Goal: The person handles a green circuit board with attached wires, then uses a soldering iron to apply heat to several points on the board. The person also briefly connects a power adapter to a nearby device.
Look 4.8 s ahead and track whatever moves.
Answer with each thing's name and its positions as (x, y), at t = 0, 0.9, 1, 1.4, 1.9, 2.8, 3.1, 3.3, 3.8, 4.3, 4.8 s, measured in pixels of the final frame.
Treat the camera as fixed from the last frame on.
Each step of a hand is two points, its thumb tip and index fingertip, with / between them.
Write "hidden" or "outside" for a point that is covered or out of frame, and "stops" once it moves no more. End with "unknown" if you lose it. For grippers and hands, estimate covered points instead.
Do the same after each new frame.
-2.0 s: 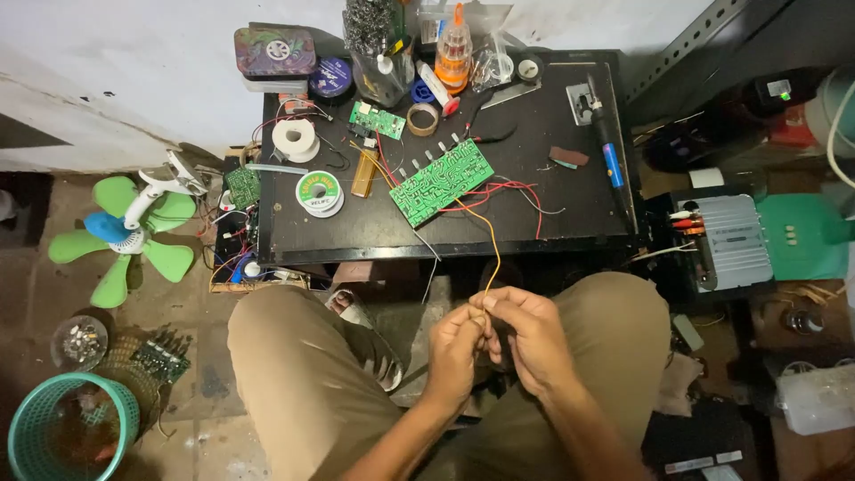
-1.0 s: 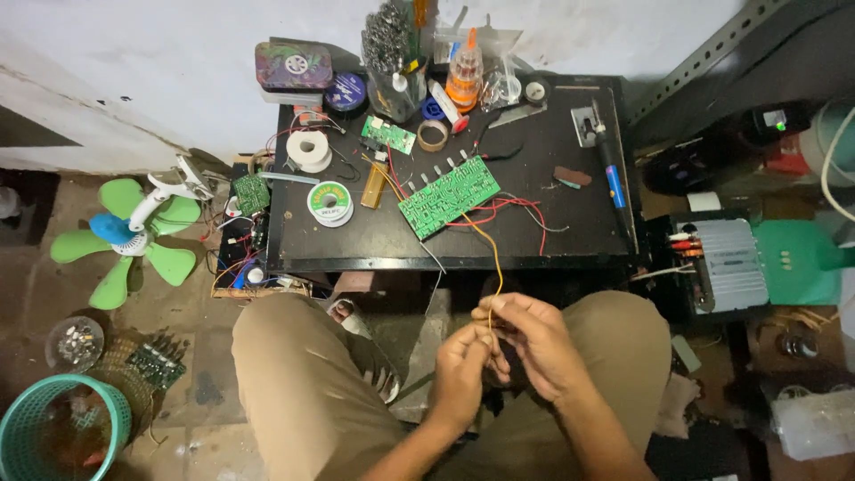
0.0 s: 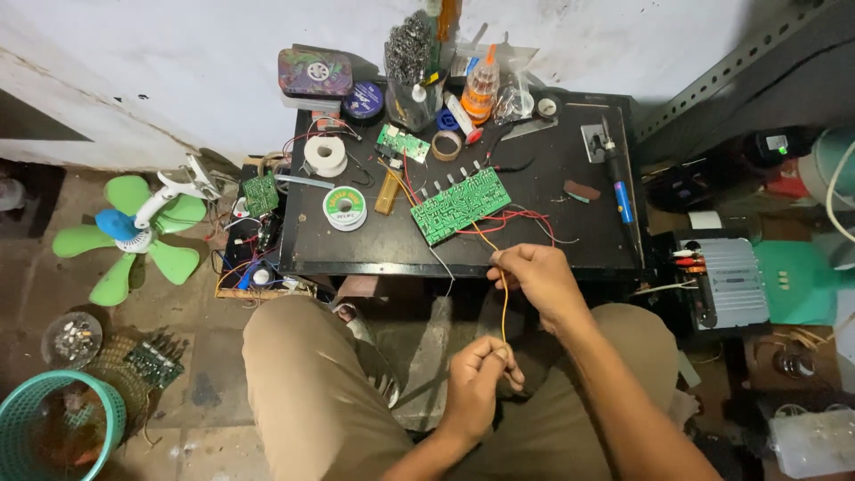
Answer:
green circuit board with knobs and attached wires: (461, 206) (461, 206) (461, 206) (461, 206) (458, 203) (490, 157) (485, 160) (487, 162) (494, 165) (501, 169) (493, 172)
left hand: (505, 350)/(512, 370) (520, 363)/(537, 351) (522, 373)/(527, 358) (497, 361)/(512, 347) (437, 250)/(404, 231) (429, 175)/(428, 150) (418, 178)/(417, 153) (417, 179)/(416, 154) (423, 186)/(415, 158) (426, 193)/(420, 167) (416, 187)/(407, 156)
right hand: (495, 258)/(490, 269) (493, 245)/(493, 250) (492, 248)/(494, 251) (516, 213)/(516, 213) (494, 191)/(499, 176) (557, 168)/(561, 141) (555, 167)/(560, 140) (547, 172)/(570, 132) (520, 192)/(591, 123) (505, 201)/(597, 126) (530, 206)/(592, 131)

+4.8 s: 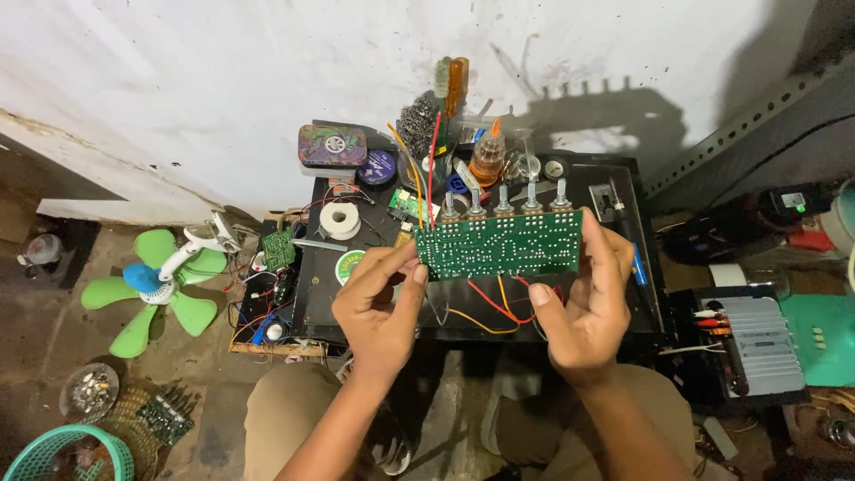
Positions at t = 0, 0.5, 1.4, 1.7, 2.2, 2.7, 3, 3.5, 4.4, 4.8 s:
green circuit board with knobs and attached wires: (498, 246) (497, 246) (497, 247) (500, 247) (504, 249) (502, 250) (501, 254) (491, 244) (484, 237) (482, 240)
left hand: (421, 267)/(411, 239) (421, 265)/(412, 238) (420, 264)/(411, 237) (418, 270)/(410, 246) (420, 279)/(414, 261) (415, 269)/(407, 252) (416, 271)/(408, 253) (416, 263)/(410, 237) stops
right hand: (534, 287)/(593, 215) (537, 289)/(596, 217) (527, 287)/(595, 218) (530, 282)/(603, 218) (530, 280)/(601, 216) (530, 281)/(603, 225) (537, 286)/(601, 238) (558, 264)/(577, 219) (520, 278)/(565, 210) (525, 279)/(561, 214)

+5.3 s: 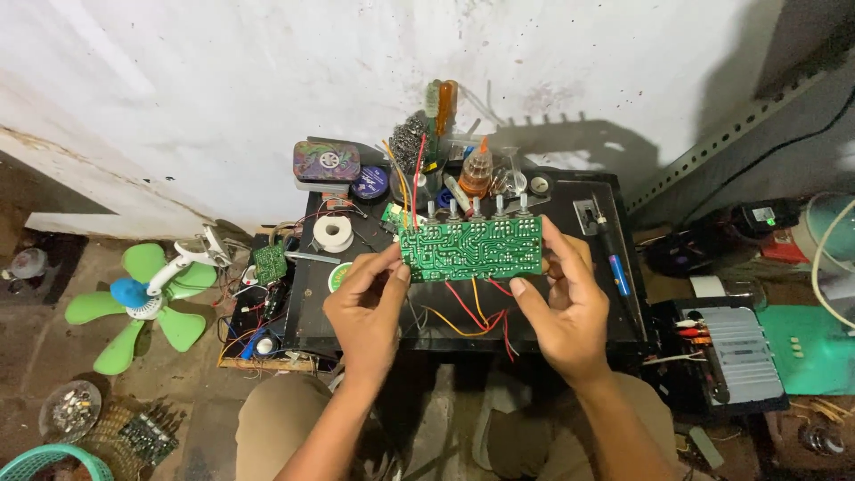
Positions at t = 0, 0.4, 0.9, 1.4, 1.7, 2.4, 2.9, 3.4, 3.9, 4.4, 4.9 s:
green circuit board with knobs and attached wires: (472, 249) (478, 251) (480, 254) (483, 257) (470, 263) (455, 272) (454, 271) (462, 264) (475, 264) (472, 266) (467, 262)
left hand: (405, 269)/(397, 245) (409, 271)/(401, 246) (405, 269)/(404, 248) (410, 270)/(408, 250) (399, 258)/(404, 254) (388, 254)/(394, 260) (385, 251)/(394, 262) (387, 256)/(393, 258) (403, 275)/(398, 267) (395, 271)/(396, 267) (394, 263)/(398, 259)
right hand: (518, 283)/(548, 225) (526, 279)/(556, 226) (532, 281)/(556, 229) (537, 280)/(558, 228) (521, 292)/(539, 237) (504, 299)/(520, 246) (503, 300)/(516, 246) (515, 286)/(531, 238) (530, 274)/(550, 228) (527, 276)/(547, 236) (520, 279)/(537, 234)

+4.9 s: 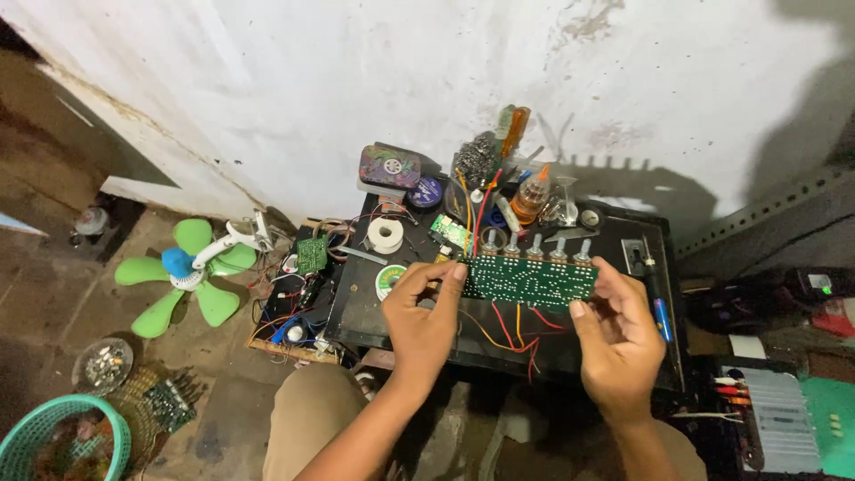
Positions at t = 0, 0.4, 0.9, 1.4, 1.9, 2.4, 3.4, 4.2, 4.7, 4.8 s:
green circuit board with knobs and attached wires: (528, 281) (518, 271) (503, 272) (483, 268) (466, 284) (454, 286) (440, 286) (463, 283) (472, 276) (472, 277)
left hand: (460, 271)/(462, 268) (513, 298)/(452, 239) (524, 315)/(453, 234) (471, 305)/(463, 225) (420, 296)/(494, 244) (385, 291)/(489, 234) (355, 281)/(485, 241) (444, 329)/(450, 216) (500, 345)/(408, 222) (504, 345)/(404, 224)
right hand: (577, 305)/(599, 264) (561, 308)/(582, 264) (527, 332)/(544, 292) (549, 334)/(574, 291) (545, 327)/(548, 293) (551, 318)/(551, 287) (546, 313)/(544, 287) (584, 305)/(581, 287) (511, 350)/(517, 336) (516, 343)/(521, 333)

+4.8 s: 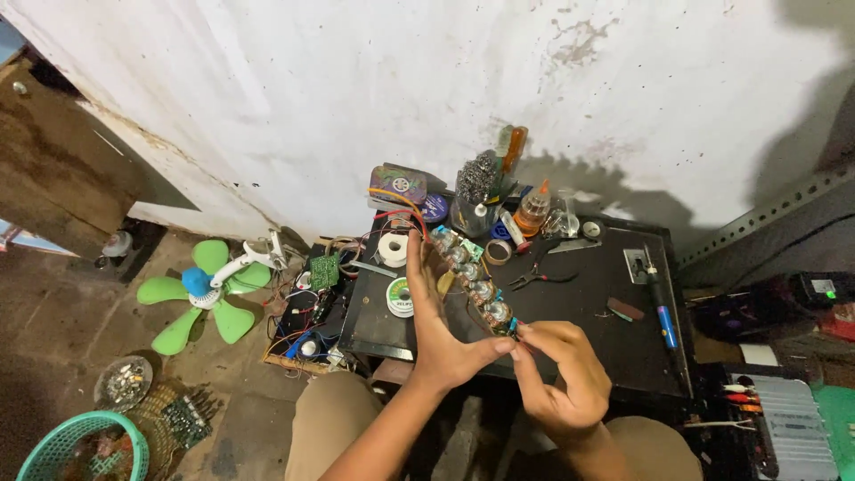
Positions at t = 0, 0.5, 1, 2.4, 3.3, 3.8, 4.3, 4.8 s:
green circuit board with knobs and attached wires: (476, 282) (541, 289) outside outside outside outside outside outside
left hand: (505, 341)/(413, 234) (471, 297)/(462, 273) outside/(669, 461) outside outside/(850, 359) outside/(832, 359) outside/(831, 363) outside/(829, 367)
right hand: (518, 345)/(523, 334) (616, 315)/(615, 305) outside outside (827, 477)/outside (823, 480)/outside outside outside

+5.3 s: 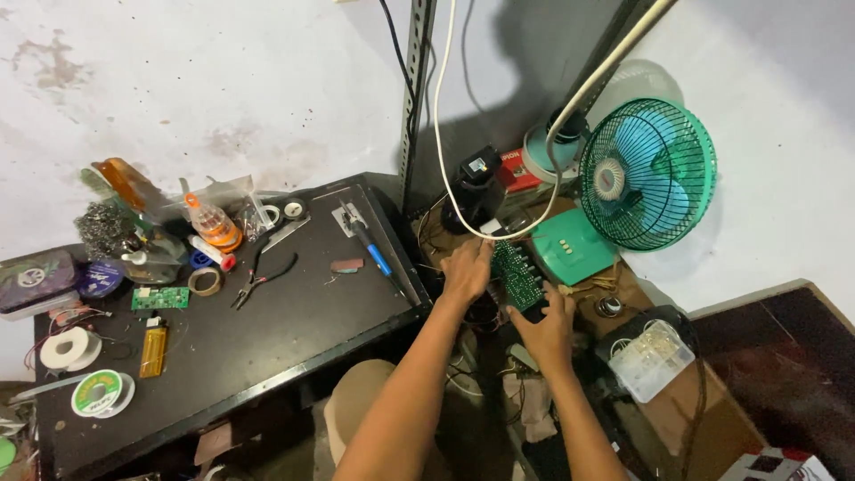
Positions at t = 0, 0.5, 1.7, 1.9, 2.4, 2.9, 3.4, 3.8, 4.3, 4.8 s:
green circuit board with knobs and attached wires: (517, 277) (525, 265) (553, 254) (552, 258) (534, 281) (500, 289) (490, 294) (477, 291) stops
left hand: (489, 236)/(485, 238) (495, 226)/(497, 234) (525, 281)/(527, 275) (528, 282)/(528, 281) (524, 292)/(531, 292) (493, 285)/(482, 294) (436, 364)/(453, 353) (340, 441)/(352, 388) (207, 426)/(173, 468) (185, 432)/(192, 425)
right hand: (511, 308)/(548, 284) (527, 303)/(560, 278) (503, 223)/(544, 209) (505, 228)/(541, 211) (492, 247)/(517, 236) (503, 252)/(510, 249) (484, 265)/(508, 248) (496, 251)/(509, 250) (414, 303)/(415, 290) (162, 306)/(169, 290)

